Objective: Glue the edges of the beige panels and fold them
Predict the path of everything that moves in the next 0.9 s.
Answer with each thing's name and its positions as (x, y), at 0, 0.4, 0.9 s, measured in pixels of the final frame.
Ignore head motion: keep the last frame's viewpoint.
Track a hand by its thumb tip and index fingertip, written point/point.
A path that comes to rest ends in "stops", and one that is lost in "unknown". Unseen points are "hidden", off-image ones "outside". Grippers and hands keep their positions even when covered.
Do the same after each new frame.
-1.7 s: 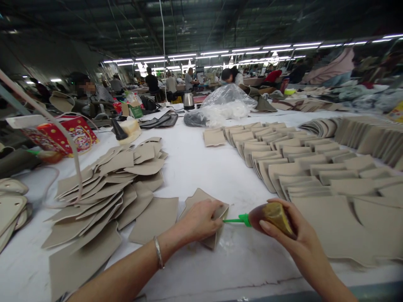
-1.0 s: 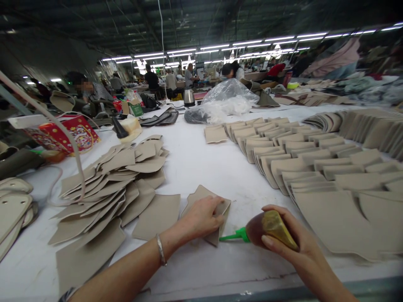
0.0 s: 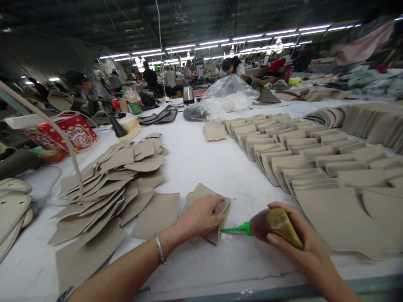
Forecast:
glue bottle with green nozzle: (271, 226) (270, 230) (273, 208)
right hand: (268, 228)/(271, 209) (266, 234)/(268, 214) (270, 210)/(276, 194)

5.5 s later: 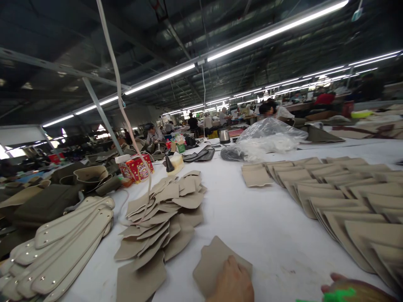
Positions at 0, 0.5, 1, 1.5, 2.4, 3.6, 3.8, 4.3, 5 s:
glue bottle with green nozzle: hidden hidden (331, 285) (290, 273) (293, 277) (299, 289) (301, 284) outside outside
left hand: (240, 282)/(243, 273) (237, 289)/(243, 281) (242, 268)/(255, 276) (236, 269)/(251, 276) (239, 272)/(250, 279) (238, 274)/(251, 273) (238, 274)/(251, 270) (238, 274)/(252, 266) (238, 273)/(250, 260)

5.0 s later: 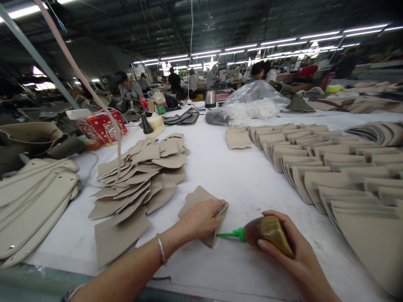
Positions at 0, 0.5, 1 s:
glue bottle with green nozzle: (264, 233) (265, 233) (269, 212)
right hand: (261, 235)/(265, 217) (262, 233)/(267, 216) (265, 212)/(274, 198)

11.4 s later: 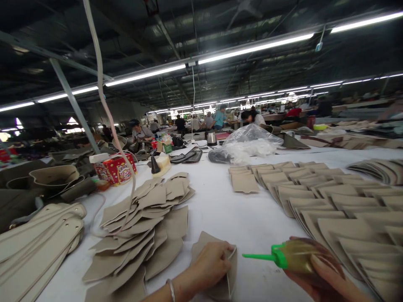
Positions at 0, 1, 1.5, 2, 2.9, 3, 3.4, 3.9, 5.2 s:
glue bottle with green nozzle: (303, 259) (270, 256) (270, 257) (274, 256) (276, 264) (278, 262) (279, 272) (278, 277) (280, 279)
left hand: (226, 264)/(237, 254) (226, 264)/(235, 248) (225, 262)/(239, 251) (226, 264)/(238, 250) (225, 263)/(236, 249) (226, 264)/(237, 250) (225, 267)/(230, 257) (224, 265)/(230, 261) (224, 265)/(229, 261)
right hand: (310, 255)/(299, 242) (262, 258)/(268, 237) (262, 259)/(267, 238) (265, 256)/(269, 237) (271, 265)/(272, 244) (272, 265)/(274, 244) (274, 274)/(274, 252) (275, 280)/(273, 255) (276, 284)/(273, 256)

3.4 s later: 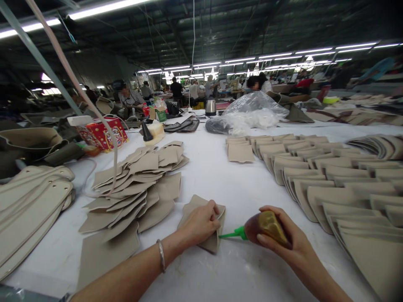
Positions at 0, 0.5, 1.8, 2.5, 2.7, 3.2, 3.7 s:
glue bottle with green nozzle: (263, 229) (262, 233) (263, 234) (263, 225) (262, 234) (264, 218) (264, 211)
right hand: (259, 231)/(262, 213) (259, 235)/(260, 215) (260, 238)/(260, 216) (258, 229)/(261, 210) (260, 237)/(259, 215) (259, 221)/(264, 203) (259, 216)/(265, 200)

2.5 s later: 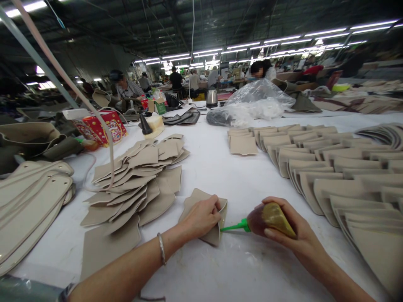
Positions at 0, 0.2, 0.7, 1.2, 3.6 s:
glue bottle with green nozzle: (268, 220) (266, 228) (268, 212) (268, 206) (331, 208)
left hand: (214, 215)/(218, 213) (214, 215)/(219, 212) (214, 214)/(219, 213) (214, 215)/(219, 213) (230, 228)/(227, 221)
right hand: (262, 224)/(265, 204) (264, 232)/(263, 209) (264, 215)/(268, 197) (263, 210)/(269, 194) (347, 202)/(323, 193)

